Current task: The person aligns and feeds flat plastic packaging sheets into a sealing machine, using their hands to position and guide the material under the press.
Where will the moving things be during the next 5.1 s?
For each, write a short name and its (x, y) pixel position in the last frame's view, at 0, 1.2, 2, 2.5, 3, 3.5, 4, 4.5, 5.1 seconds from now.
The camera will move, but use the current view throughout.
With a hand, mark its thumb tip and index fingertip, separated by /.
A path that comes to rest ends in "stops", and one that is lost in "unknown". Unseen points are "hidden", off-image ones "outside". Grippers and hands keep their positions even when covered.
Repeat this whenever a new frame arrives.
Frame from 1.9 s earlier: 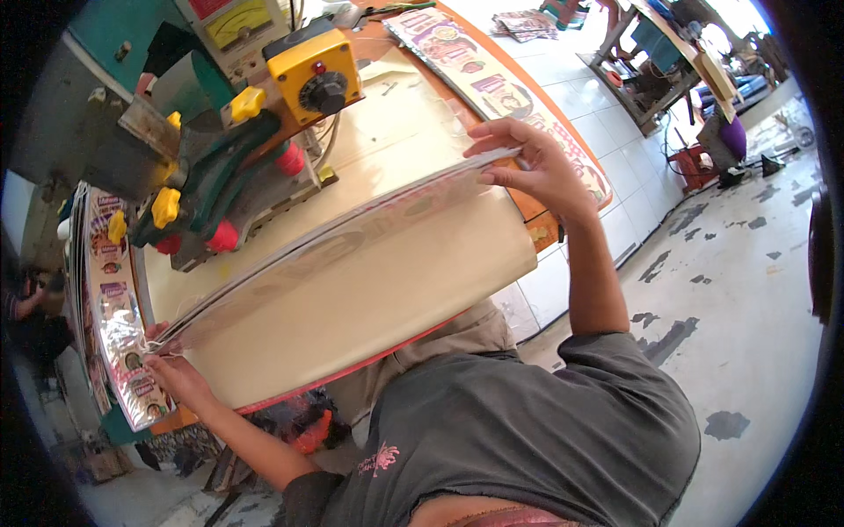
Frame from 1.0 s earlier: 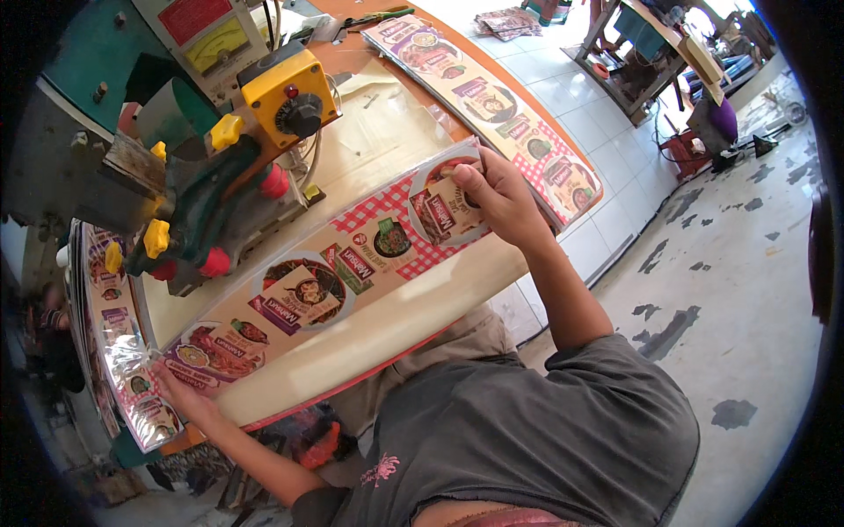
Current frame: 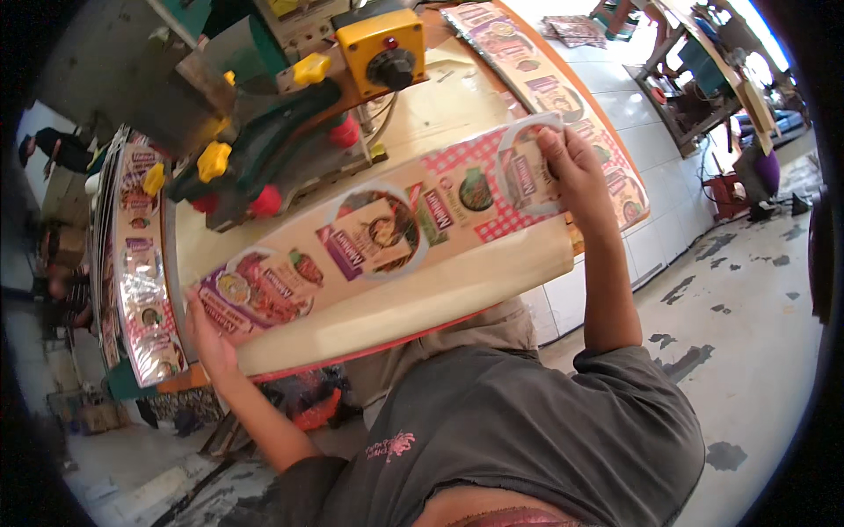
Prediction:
bundle of long printed packaging sheets: (389, 224) (376, 211) (375, 207) (348, 227) (344, 229) (329, 236) (335, 238) (348, 236) (364, 260)
left hand: (187, 294)/(200, 282) (167, 298)/(177, 283) (170, 298)/(179, 283) (189, 299)/(197, 288) (191, 286)/(190, 279) (148, 325)/(155, 321) (195, 323)/(187, 298) (192, 313)/(195, 300) (179, 328)/(188, 310)
right hand: (546, 132)/(528, 134) (549, 139)/(539, 122) (560, 148)/(561, 126) (560, 133)/(560, 116) (569, 131)/(555, 121) (569, 128)/(553, 120) (574, 135)/(556, 131) (545, 158)/(537, 136) (577, 178)/(563, 162)

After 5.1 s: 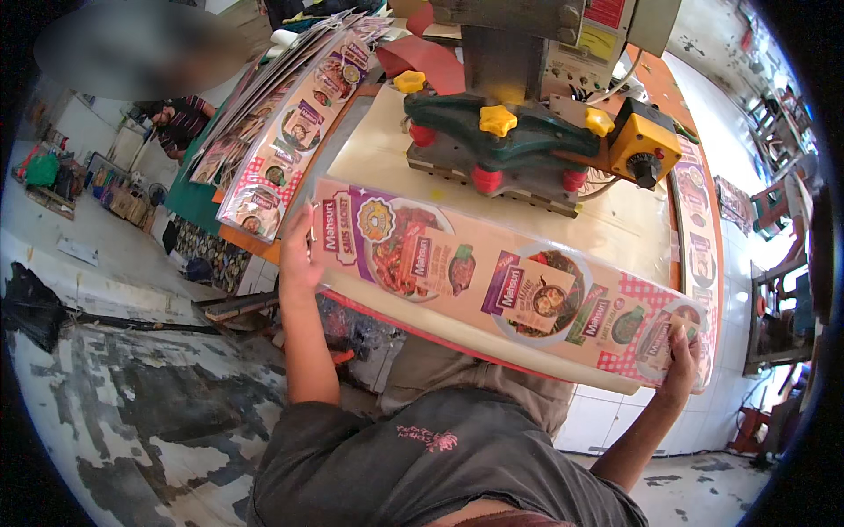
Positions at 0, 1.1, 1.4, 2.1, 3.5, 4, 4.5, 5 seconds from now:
bundle of long printed packaging sheets: (517, 279) (744, 279) (749, 252) (724, 265) (714, 269) (708, 258) (696, 208) (696, 208)
left hand: (302, 207)/(320, 200) (339, 224)/(355, 215) (350, 221)/(361, 215) (345, 217)/(355, 213) (342, 217)/(351, 212) (344, 216)/(353, 214) (289, 143)/(290, 140) (302, 119)/(282, 114)
right hand: (680, 329)/(677, 311) (729, 439)/(732, 425) (741, 390)/(741, 369) (718, 371)/(710, 361) (668, 225)/(707, 200) (669, 219)/(710, 198) (676, 223)/(707, 207) (674, 223)/(711, 205)

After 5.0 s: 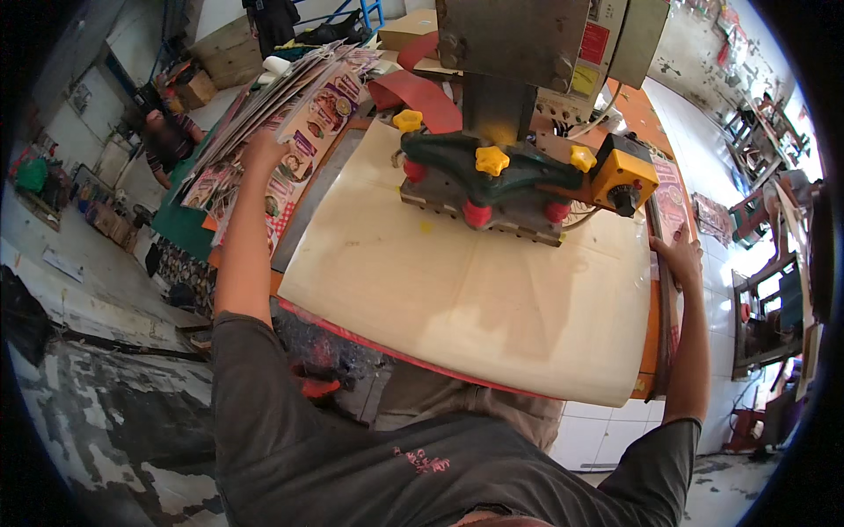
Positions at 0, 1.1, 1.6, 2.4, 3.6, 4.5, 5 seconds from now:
bundle of long printed packaging sheets: (293, 155) (260, 223) (426, 267) (490, 266) (514, 257) (520, 267) (513, 264)
left hand: (292, 149)/(272, 143) (233, 209)/(250, 205) (390, 269)/(411, 251) (275, 213)/(277, 202) (305, 190)/(297, 176) (289, 188)/(304, 173) (289, 187)/(299, 174)
right hand: (652, 243)/(687, 222) (655, 288)/(666, 256) (528, 380)/(552, 332) (611, 332)/(622, 307) (634, 299)/(655, 284) (638, 318)/(653, 307) (646, 306)/(643, 299)

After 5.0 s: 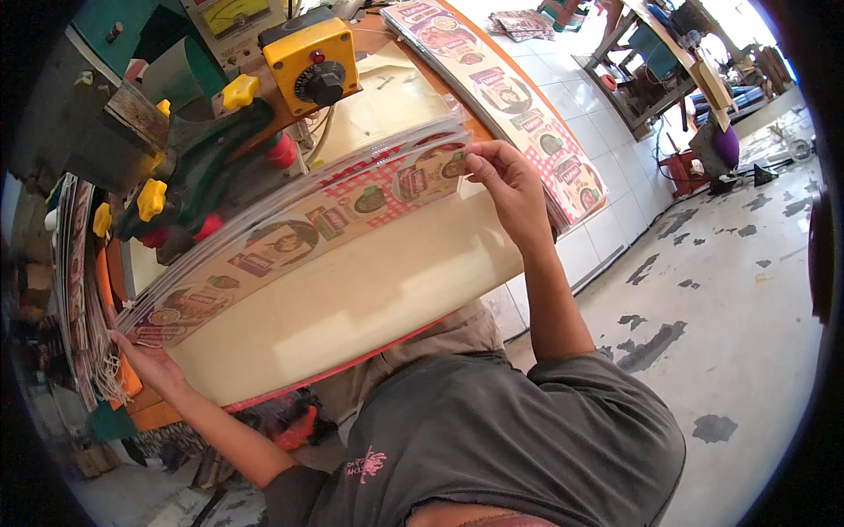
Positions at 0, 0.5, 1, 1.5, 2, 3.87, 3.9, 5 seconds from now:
left hand: (111, 334)/(112, 310) (116, 357)/(120, 337) (122, 360)/(126, 339) (122, 363)/(125, 338) (122, 362)/(124, 342) (120, 360)/(122, 344) (120, 360)/(121, 344) (119, 364)/(128, 343)
right hand: (473, 159)/(466, 152) (471, 171)/(471, 150) (467, 184)/(481, 170) (468, 186)/(480, 151) (458, 181)/(473, 133) (467, 182)/(485, 138) stops

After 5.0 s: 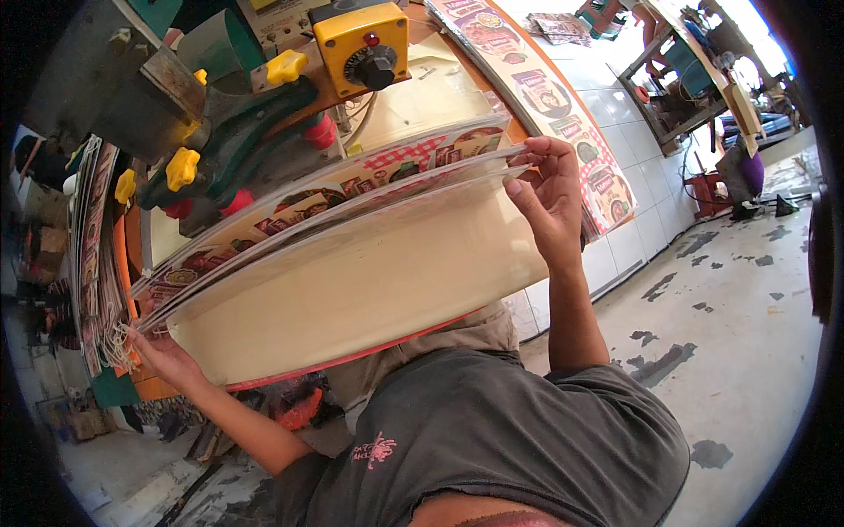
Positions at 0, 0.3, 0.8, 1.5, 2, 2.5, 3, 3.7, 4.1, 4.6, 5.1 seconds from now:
left hand: (129, 334)/(140, 313) (129, 329)/(133, 319) (130, 332)/(137, 325) (132, 345)/(147, 328) (133, 348)/(152, 332) (134, 346)/(142, 314) (132, 348)/(132, 310) (130, 348)/(132, 306) stops
right hand: (507, 184)/(530, 141) (507, 183)/(528, 141) (509, 179)/(521, 138) (504, 187)/(509, 155) (493, 201)/(510, 179) (501, 199)/(525, 150) (490, 198)/(516, 152) (485, 203)/(516, 173) (481, 202)/(512, 170) (478, 206)/(511, 172) (481, 202)/(512, 163)

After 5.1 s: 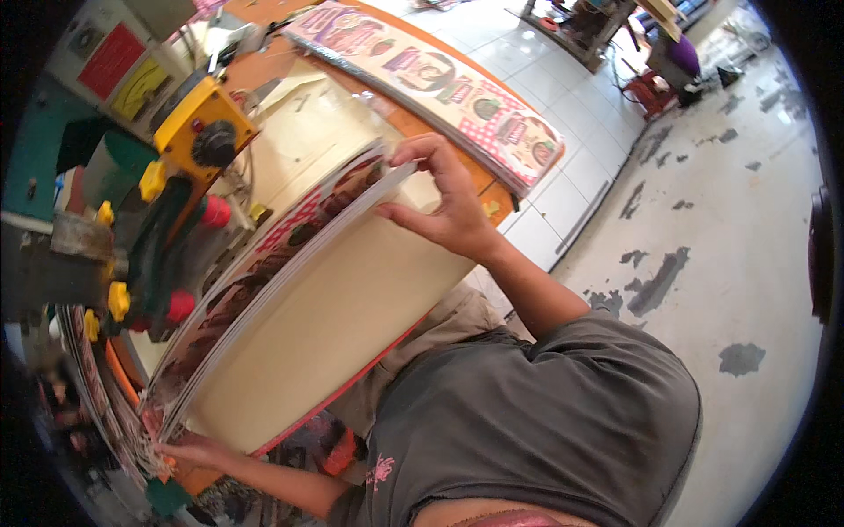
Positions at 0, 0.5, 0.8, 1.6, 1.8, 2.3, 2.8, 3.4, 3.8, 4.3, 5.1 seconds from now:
bundle of long printed packaging sheets: (256, 282) (251, 288) (253, 287) (260, 297) (262, 298) (248, 285) (243, 290) (266, 332) (289, 360) (284, 361) (295, 352)
left hand: (153, 449)/(143, 412) (151, 447)/(142, 410) (154, 449)/(144, 413) (165, 457)/(169, 424) (160, 457)/(165, 427) (149, 439)/(143, 410) (162, 414)/(159, 394) (174, 423)/(176, 418) (197, 437)/(205, 440) (185, 425)/(191, 429) (210, 438)/(197, 437)
right hand: (385, 210)/(399, 159) (382, 206)/(392, 136) (383, 209)/(386, 140) (388, 212)/(393, 187) (387, 217)/(391, 188) (381, 178)/(397, 122) (397, 153)/(384, 137) (409, 183)/(403, 180) (391, 238)/(403, 235) (405, 246)/(396, 234) (426, 220)/(433, 207)

